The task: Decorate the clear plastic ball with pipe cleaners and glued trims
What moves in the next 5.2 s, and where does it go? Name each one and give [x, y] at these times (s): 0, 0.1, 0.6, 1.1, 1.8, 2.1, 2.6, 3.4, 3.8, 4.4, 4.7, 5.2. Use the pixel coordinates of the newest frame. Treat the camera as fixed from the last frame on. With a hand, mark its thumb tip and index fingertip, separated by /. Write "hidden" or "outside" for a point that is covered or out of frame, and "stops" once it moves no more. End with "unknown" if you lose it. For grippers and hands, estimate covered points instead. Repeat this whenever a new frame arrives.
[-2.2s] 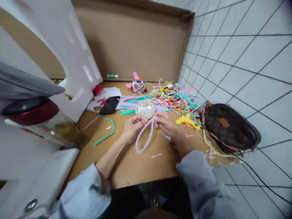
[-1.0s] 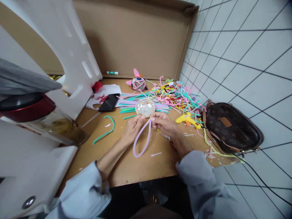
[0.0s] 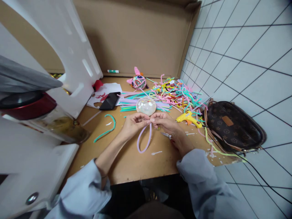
lavender pipe cleaner loop: [145, 137] [145, 137] [145, 134] [151, 127] [156, 130] [157, 130] [158, 130] [146, 115] [146, 114] stops
left hand: [153, 122]/[149, 120] [153, 122]/[148, 119] [151, 117]/[149, 116] [147, 114]/[143, 113] [150, 118]/[147, 117] [150, 122]/[148, 123] [147, 124]/[146, 127] [133, 112]/[132, 114] [134, 114]/[131, 115] [136, 111]/[134, 112] [136, 108]/[134, 110] [136, 107]/[134, 108]
right hand: [150, 120]/[151, 122] [150, 119]/[151, 122] [151, 116]/[150, 118] [145, 121]/[145, 123] [147, 121]/[150, 127] [148, 123]/[151, 129] [149, 125]/[152, 130] [157, 114]/[156, 111] [158, 111]/[156, 110] [156, 107]/[155, 106] [155, 104]/[155, 104] [154, 103]/[155, 104]

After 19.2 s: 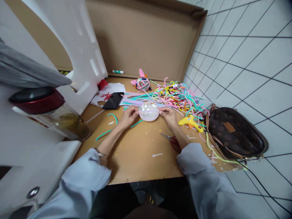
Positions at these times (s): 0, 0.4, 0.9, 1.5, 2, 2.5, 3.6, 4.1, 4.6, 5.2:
left hand: [140, 112]/[138, 113] [139, 112]/[138, 114] [139, 112]/[138, 113] [139, 112]/[139, 113] [140, 112]/[139, 113] [140, 112]/[139, 113] [140, 112]/[140, 112] [139, 112]/[142, 110] [144, 112]/[142, 110] [146, 114]/[141, 109]

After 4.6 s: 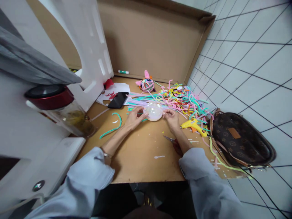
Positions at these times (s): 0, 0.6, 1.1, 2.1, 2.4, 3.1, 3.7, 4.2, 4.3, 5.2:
left hand: [148, 113]/[146, 111] [150, 115]/[145, 110] [151, 111]/[146, 109] [152, 114]/[145, 109] [146, 108]/[146, 110] [145, 111]/[144, 110] [145, 112]/[144, 111] [144, 110]/[142, 109] [143, 110]/[142, 109] [143, 107]/[141, 110]
right hand: [162, 113]/[163, 113] [158, 114]/[160, 109] [154, 116]/[158, 110] [154, 117]/[159, 110] [156, 117]/[160, 110] [161, 117]/[160, 110] [161, 115]/[164, 113] stops

